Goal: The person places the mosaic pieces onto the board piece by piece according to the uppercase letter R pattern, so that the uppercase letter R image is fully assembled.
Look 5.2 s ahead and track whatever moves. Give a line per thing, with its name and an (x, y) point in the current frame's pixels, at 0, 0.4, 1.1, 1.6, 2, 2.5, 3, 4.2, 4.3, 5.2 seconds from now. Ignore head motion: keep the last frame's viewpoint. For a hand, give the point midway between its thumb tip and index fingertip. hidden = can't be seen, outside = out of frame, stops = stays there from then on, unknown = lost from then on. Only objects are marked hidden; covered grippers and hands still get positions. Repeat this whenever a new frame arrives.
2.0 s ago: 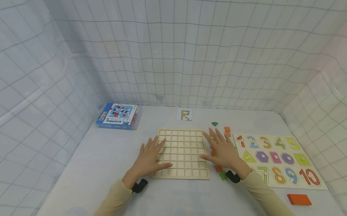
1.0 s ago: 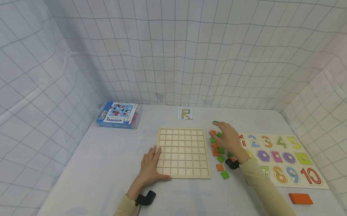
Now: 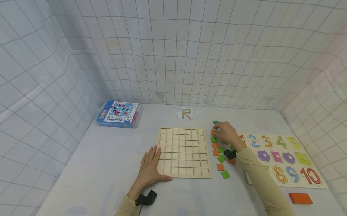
orange square tile: (214, 132) (214, 132) (213, 131) (209, 131) (193, 129) (179, 132) (176, 135) stops
right hand: (207, 131) (206, 133) (206, 132) (202, 132) (188, 129) (173, 133) (170, 135) (171, 136) (171, 136) (182, 130)

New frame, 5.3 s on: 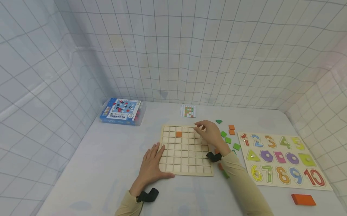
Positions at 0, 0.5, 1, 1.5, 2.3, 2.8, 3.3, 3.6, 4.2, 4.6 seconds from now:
green square tile: (216, 139) (216, 139) (216, 139) (215, 138) (216, 138) (216, 138) (214, 137) (208, 134) (188, 133) (181, 137)
right hand: (189, 127) (204, 129) (208, 135) (209, 138) (209, 138) (210, 139) (208, 137) (203, 134) (183, 133) (176, 137)

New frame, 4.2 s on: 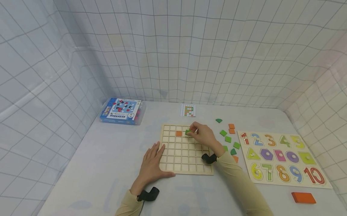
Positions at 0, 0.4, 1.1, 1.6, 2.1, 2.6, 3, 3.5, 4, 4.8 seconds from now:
green square tile: (188, 132) (181, 136) (178, 139) stops
right hand: (183, 132) (176, 136) (173, 138) (173, 139) (174, 139) (175, 137) (186, 128) (208, 114) (223, 114) (226, 124)

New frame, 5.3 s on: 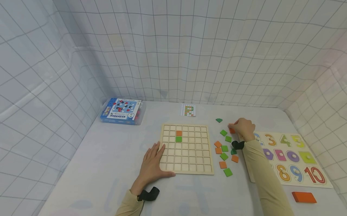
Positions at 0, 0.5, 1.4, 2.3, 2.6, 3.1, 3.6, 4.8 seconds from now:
orange square tile: (231, 125) (230, 125) (208, 126) (179, 143) stops
right hand: (227, 126) (225, 125) (203, 126) (174, 144) (174, 144) (173, 145) (174, 145) (216, 126)

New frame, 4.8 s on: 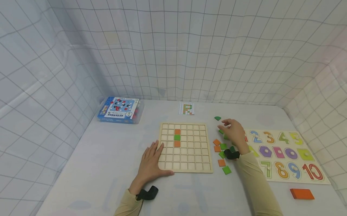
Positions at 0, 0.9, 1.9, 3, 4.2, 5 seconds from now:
green square tile: (221, 131) (222, 130) (222, 130) (180, 145) (177, 150) (177, 151)
right hand: (215, 124) (217, 130) (216, 130) (175, 144) (173, 150) (186, 141)

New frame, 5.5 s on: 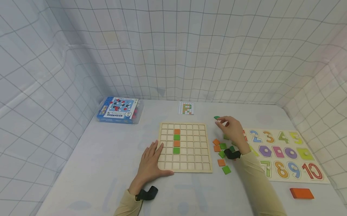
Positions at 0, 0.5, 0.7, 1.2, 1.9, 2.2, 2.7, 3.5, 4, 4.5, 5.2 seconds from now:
orange square tile: (230, 128) (230, 128) (230, 128) (230, 128) (229, 128) (228, 129) (228, 129) (218, 128) (192, 140) (178, 154) (176, 158)
right hand: (211, 122) (224, 118) (226, 120) (225, 124) (225, 127) (224, 128) (224, 128) (212, 127) (186, 142) (171, 154) (171, 158)

